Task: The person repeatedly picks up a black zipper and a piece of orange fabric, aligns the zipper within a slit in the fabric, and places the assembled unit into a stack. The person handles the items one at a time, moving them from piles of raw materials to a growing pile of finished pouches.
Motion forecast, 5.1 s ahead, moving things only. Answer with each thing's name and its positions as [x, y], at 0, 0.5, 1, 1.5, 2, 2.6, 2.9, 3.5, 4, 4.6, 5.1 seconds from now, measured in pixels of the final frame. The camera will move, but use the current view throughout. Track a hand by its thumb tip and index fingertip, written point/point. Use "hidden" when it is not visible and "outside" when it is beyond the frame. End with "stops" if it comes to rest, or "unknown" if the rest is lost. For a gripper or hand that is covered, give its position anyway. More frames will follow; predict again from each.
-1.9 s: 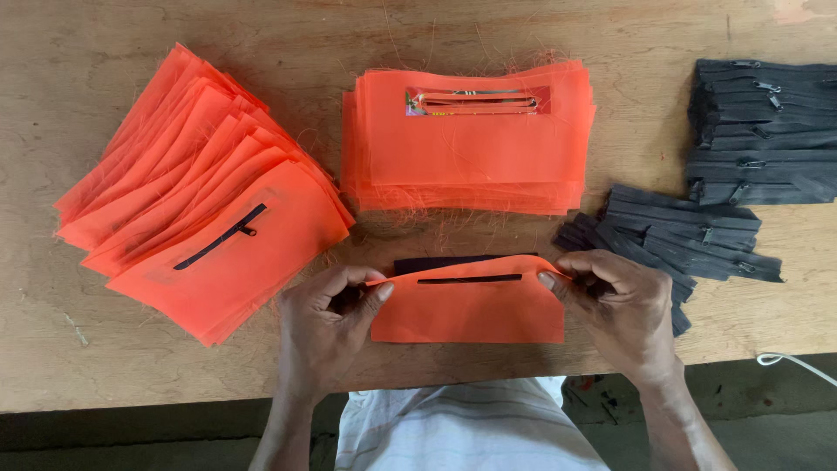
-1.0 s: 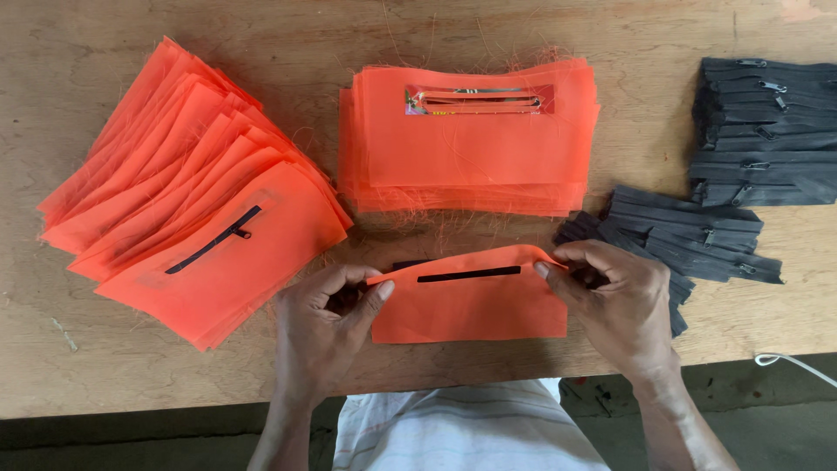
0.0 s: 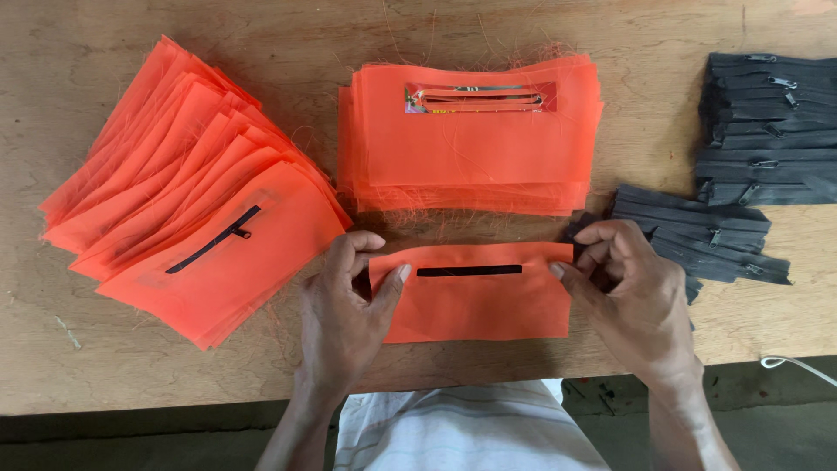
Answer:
orange fabric panel with slit: [471, 293] [468, 294] [467, 296] [465, 296] [465, 295] [477, 292] [476, 291] [469, 287] [486, 283] [520, 275] [524, 282]
black zipper: [469, 271] [467, 271] [462, 272] [460, 271] [459, 271] [465, 267] [465, 266] [468, 264] [486, 261] [505, 271] [519, 280]
left hand: [404, 268]/[378, 244] [405, 269]/[378, 246] [405, 272]/[375, 241] [402, 274]/[376, 244] [402, 287]/[416, 268] [466, 283]/[482, 260] [460, 285]/[471, 262] [415, 270]/[409, 262] [463, 261]/[457, 242] [489, 279]/[478, 239] [528, 295]/[526, 234]
right hand: [554, 269]/[582, 242] [505, 286]/[507, 273] [488, 282]/[481, 267] [488, 281]/[480, 266] [487, 278]/[482, 266] [501, 274]/[498, 258] [506, 277]/[500, 262] [556, 268]/[558, 251] [547, 267]/[546, 251] [562, 257]/[584, 195] [537, 274]/[558, 208]

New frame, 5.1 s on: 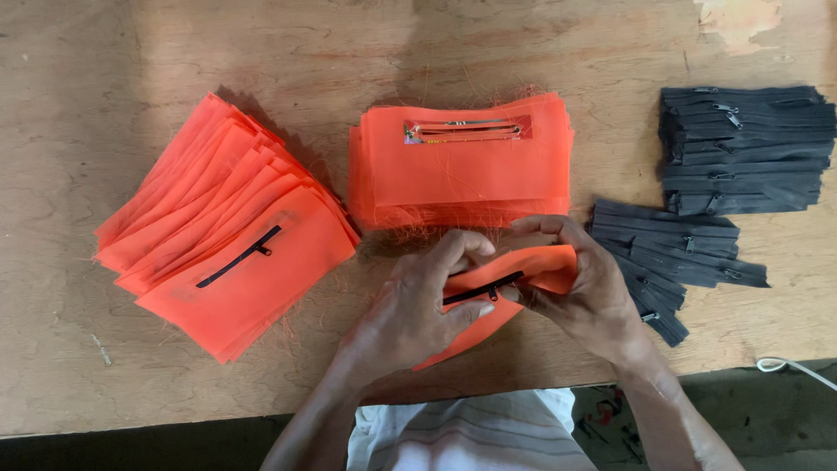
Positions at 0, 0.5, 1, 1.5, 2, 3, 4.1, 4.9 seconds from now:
orange fabric panel with slit: [489, 297] [492, 289] [495, 277] [503, 270] [509, 279] [365, 311] [228, 269] [228, 269]
black zipper: [479, 290] [479, 280] [491, 266] [503, 266] [507, 274] [348, 312] [219, 256] [219, 256]
left hand: [491, 306]/[482, 252] [475, 292]/[457, 246] [434, 296]/[422, 266] [489, 268]/[496, 246] [502, 295]/[505, 263] [346, 330]/[325, 299] [370, 235]/[357, 208] [509, 196]/[504, 216]
right hand: [504, 292]/[516, 235] [528, 274]/[533, 229] [559, 269]/[563, 245] [537, 262]/[538, 244] [537, 284]/[538, 265] [505, 298]/[512, 243] [499, 267]/[498, 227] [573, 266]/[593, 215]

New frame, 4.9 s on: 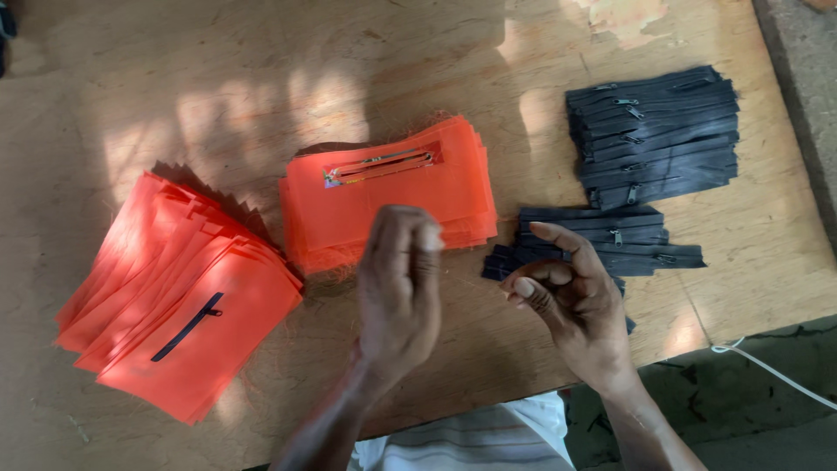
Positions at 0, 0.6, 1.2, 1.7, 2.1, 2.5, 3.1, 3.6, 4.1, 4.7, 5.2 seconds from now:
left hand: [435, 232]/[437, 250] [543, 301]/[539, 249] [519, 282]/[519, 280] [365, 466]/[366, 470] [516, 308]/[512, 289] [494, 296]/[481, 293] [493, 305]/[490, 295] [490, 296]/[483, 295] [477, 267]/[452, 290] [445, 236]/[453, 263] [393, 222]/[454, 246]
right hand: [523, 283]/[537, 229] [550, 285]/[561, 230] [529, 289]/[546, 232] [573, 267]/[563, 234] [568, 282]/[542, 253] [564, 275]/[549, 238] [514, 292]/[528, 244] [518, 291]/[516, 242] [515, 295]/[531, 233] [569, 307]/[554, 284] [482, 321]/[503, 282]

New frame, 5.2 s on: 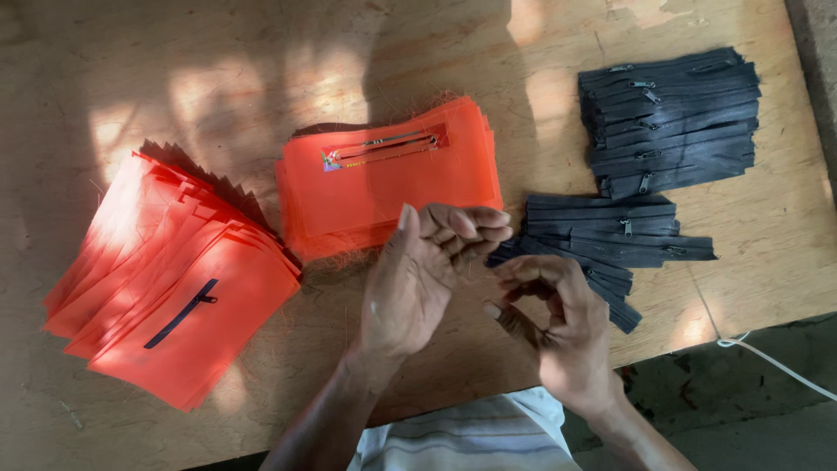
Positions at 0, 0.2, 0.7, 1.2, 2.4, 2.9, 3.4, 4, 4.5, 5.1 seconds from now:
black zipper: [585, 283] [585, 283] [585, 283] [561, 272] [465, 297] [397, 333] [435, 295] [388, 328] [448, 305] [439, 305]
left hand: [398, 206]/[462, 233] [441, 230]/[507, 249] [425, 221]/[462, 234] [523, 283]/[547, 254] [413, 305]/[410, 288] [365, 350]/[361, 328] [433, 320]/[405, 317] [417, 368]/[408, 359] [446, 327]/[442, 321] [439, 319]/[430, 312]
right hand: [488, 310]/[511, 270] [494, 293]/[531, 252] [467, 362]/[467, 363] [571, 294]/[566, 269] [561, 258]/[554, 223] [544, 259]/[486, 225] [494, 295]/[488, 255] [477, 333]/[471, 282] [475, 302]/[475, 251] [492, 295]/[486, 256]

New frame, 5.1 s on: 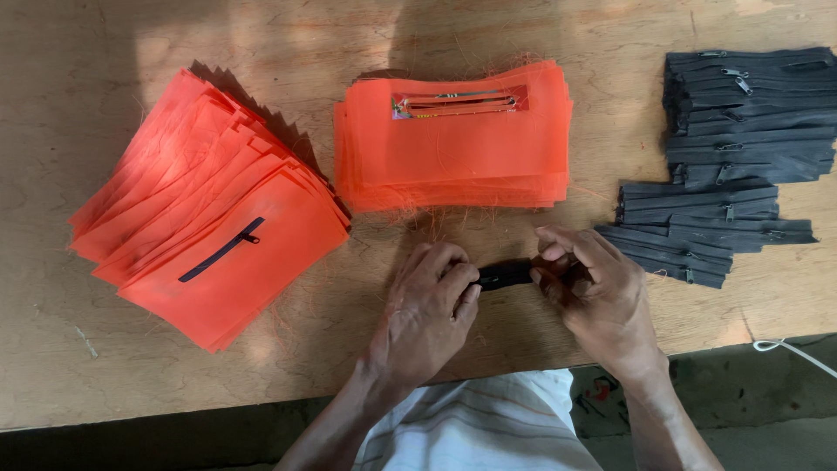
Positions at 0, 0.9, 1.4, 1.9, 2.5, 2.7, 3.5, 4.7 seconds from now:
black zipper: [488, 276] [468, 281] stops
left hand: [480, 291]/[471, 282] [449, 284]/[442, 269] [454, 287]/[445, 268] [446, 247]/[451, 241] [512, 278]/[518, 259] [505, 257]/[503, 257] [504, 201]/[496, 197] [474, 164]/[461, 169]
right hand: [537, 274]/[540, 233] [537, 266]/[558, 284] [483, 343]/[474, 321] [579, 268]/[566, 288] [579, 287]/[529, 266] [566, 284]/[516, 266] [562, 244]/[530, 213] [588, 206]/[576, 213]

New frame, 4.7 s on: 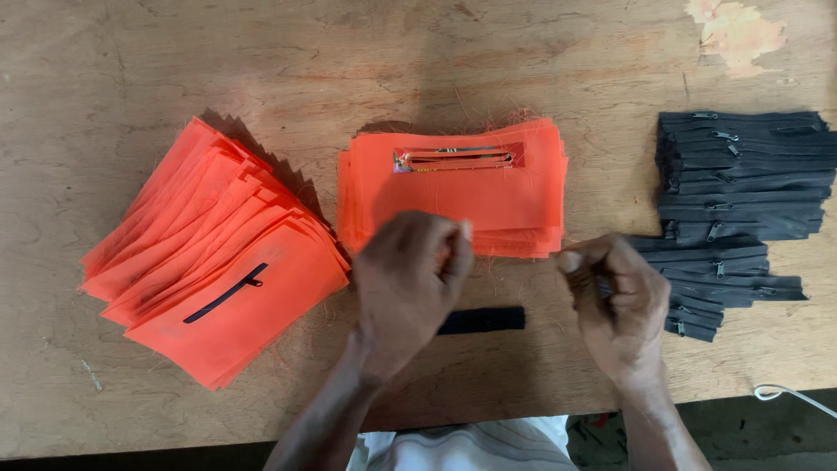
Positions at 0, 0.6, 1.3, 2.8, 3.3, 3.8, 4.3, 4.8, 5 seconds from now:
orange fabric panel with slit: [456, 181] [460, 180] [468, 184] [488, 206] [491, 291] [485, 332] [471, 395] [466, 383] [449, 418]
left hand: [468, 225]/[455, 230] [486, 219]/[477, 213] [493, 230]/[491, 218] [338, 198]/[372, 191] [355, 246]/[416, 174] [398, 329]/[361, 295] [395, 386]/[380, 368] [391, 370]/[365, 342] [342, 414]/[331, 363]
right hand: [580, 258]/[568, 264] [558, 268]/[561, 239] [569, 261]/[571, 232] [570, 273]/[580, 234] [594, 305]/[583, 272] [604, 339]/[607, 321] [552, 369]/[548, 348] [544, 355]/[551, 331] [545, 408]/[533, 396]

